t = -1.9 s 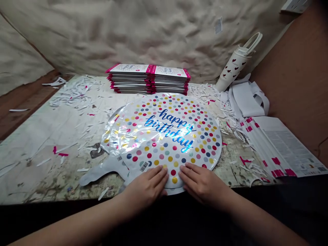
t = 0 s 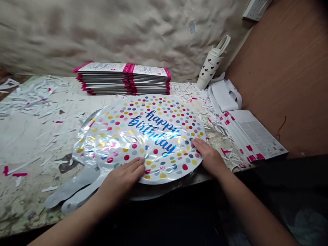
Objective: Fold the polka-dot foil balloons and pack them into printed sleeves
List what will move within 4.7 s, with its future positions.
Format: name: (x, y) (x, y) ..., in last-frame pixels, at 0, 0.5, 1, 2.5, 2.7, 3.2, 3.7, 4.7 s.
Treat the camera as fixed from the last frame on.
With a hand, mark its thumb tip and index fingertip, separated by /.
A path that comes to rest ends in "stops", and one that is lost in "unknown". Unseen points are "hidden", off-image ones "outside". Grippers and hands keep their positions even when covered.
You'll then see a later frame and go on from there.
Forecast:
polka-dot happy birthday foil balloon: (153, 135) (151, 127) (154, 120) (150, 120) (147, 117) (131, 118) (126, 118) (119, 121)
polka-dot happy birthday foil balloon: (150, 189) (150, 189) (150, 189) (150, 189) (159, 157) (161, 135) (156, 134) (139, 144)
left hand: (132, 175)/(144, 168) (93, 157)/(100, 139) unknown
right hand: (198, 154)/(190, 144) (201, 140)/(196, 139) (197, 128)/(195, 131) (187, 130)/(196, 121) (156, 115)/(170, 98) (133, 145)/(125, 133) (134, 151)/(120, 143) (150, 122)/(145, 114)

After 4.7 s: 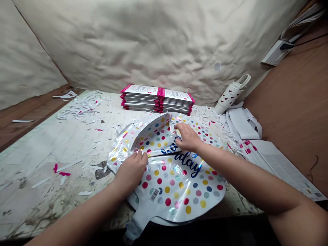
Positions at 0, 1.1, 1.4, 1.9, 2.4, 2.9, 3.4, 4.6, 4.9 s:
polka-dot happy birthday foil balloon: (154, 135) (217, 117) (183, 156) (177, 153) (178, 148) (171, 155) (167, 147) (163, 165) (162, 171)
left hand: (139, 161)/(146, 154) (162, 169)/(159, 156) (177, 179)/(175, 165) (165, 162)/(155, 149) (185, 156)/(184, 143) (199, 186)/(200, 162) (189, 182)/(187, 168) (176, 183)/(185, 181) (169, 152)/(171, 140)
right hand: (178, 140)/(173, 131) (225, 145)/(221, 142) (200, 174)/(193, 174) (213, 152)/(208, 148) (222, 149)/(225, 148) (225, 146)/(225, 147) (172, 162)/(163, 155) (183, 174)/(177, 169) (184, 174)/(177, 170)

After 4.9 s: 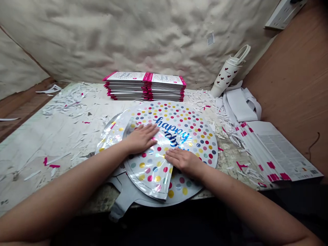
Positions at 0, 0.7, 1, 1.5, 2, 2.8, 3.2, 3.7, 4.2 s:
polka-dot happy birthday foil balloon: (150, 159) (148, 160) (150, 158) (148, 159) (157, 157) (147, 149) (149, 150) (160, 154) (178, 174)
left hand: (157, 140)/(159, 128) (163, 142)/(171, 133) (173, 146)/(178, 136) (170, 154)/(177, 143) (177, 148)/(178, 137) (154, 179)/(160, 159) (159, 184)/(158, 161) (152, 166)/(159, 154) (160, 177)/(170, 172)
right hand: (171, 160)/(165, 157) (174, 157)/(167, 155) (174, 177)/(167, 174) (174, 173)/(170, 172) (187, 164)/(179, 164) (175, 136)/(177, 140) (170, 147)/(173, 132) (184, 170)/(177, 156) (189, 179)/(181, 176)

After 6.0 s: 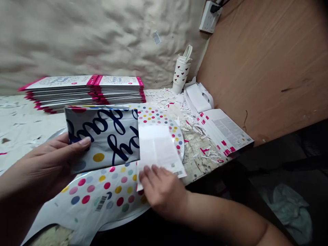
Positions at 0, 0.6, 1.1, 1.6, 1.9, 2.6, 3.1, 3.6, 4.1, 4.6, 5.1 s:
polka-dot happy birthday foil balloon: (104, 138) (151, 147) (157, 133) (155, 140) (154, 141) hidden hidden hidden hidden hidden hidden
white and pink printed sleeve: (159, 156) (151, 181) (128, 192) (127, 195) (127, 195) (128, 194) (123, 167) (136, 182) (136, 184) (141, 189) (147, 186)
left hand: (89, 141)/(93, 132) (139, 157)/(141, 144) (134, 164)/(138, 165) (139, 156)/(141, 157) (141, 159)/(140, 160) (139, 156)/(143, 155) (126, 154)/(98, 125) (122, 163)/(130, 167) (134, 173)/(132, 186) (134, 171)/(131, 185) (141, 169)/(139, 187)
right hand: (151, 189)/(141, 176) (157, 144)/(159, 143) (162, 131)/(163, 131) (158, 141)/(158, 139) (157, 142)/(158, 138) (147, 154)/(146, 154) (145, 153)/(140, 144) (146, 141)/(146, 137) (136, 159)/(134, 162) (140, 166)/(142, 170) (149, 165)/(149, 170)

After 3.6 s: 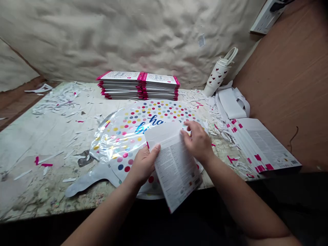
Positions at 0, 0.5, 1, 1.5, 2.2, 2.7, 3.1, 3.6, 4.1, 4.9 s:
white and pink printed sleeve: (173, 164) (176, 165) (180, 171) (185, 170) (179, 141) (163, 149) (163, 143) (160, 138) (161, 138) (185, 130)
left hand: (161, 145)/(165, 151) (170, 156)/(167, 167) (170, 155)/(167, 166) (177, 155)/(174, 169) (174, 154)/(176, 158) (153, 183)/(159, 176) (162, 164)/(160, 165) (157, 166)/(159, 177) (153, 149)/(157, 152) (160, 148)/(151, 111)
right hand: (182, 132)/(180, 129) (172, 145)/(169, 148) (175, 153)/(175, 157) (183, 154)/(181, 158) (189, 160)/(186, 136) (178, 176)/(171, 172) (175, 161)/(177, 159) (171, 155)/(164, 149) (167, 163)/(164, 152) (196, 139)/(195, 132)

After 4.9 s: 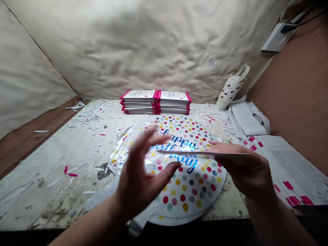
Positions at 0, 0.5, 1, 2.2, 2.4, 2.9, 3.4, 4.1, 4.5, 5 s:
polka-dot happy birthday foil balloon: (176, 157) (176, 157) (174, 158) (177, 150) (178, 148) (179, 157) (178, 161) (177, 157) (176, 148) (172, 140)
white and pink printed sleeve: (202, 152) (140, 90) (140, 94) stops
left hand: (178, 170)/(172, 136) (133, 92)/(136, 90) unknown
right hand: (214, 163)/(213, 156) (229, 148)/(231, 146) (197, 211)/(185, 197) (184, 190)/(187, 188) (191, 180)/(194, 181) (191, 200)/(183, 185) (186, 128)/(194, 120) (235, 184)/(222, 168) (225, 161)/(221, 161) (212, 144)/(214, 147)

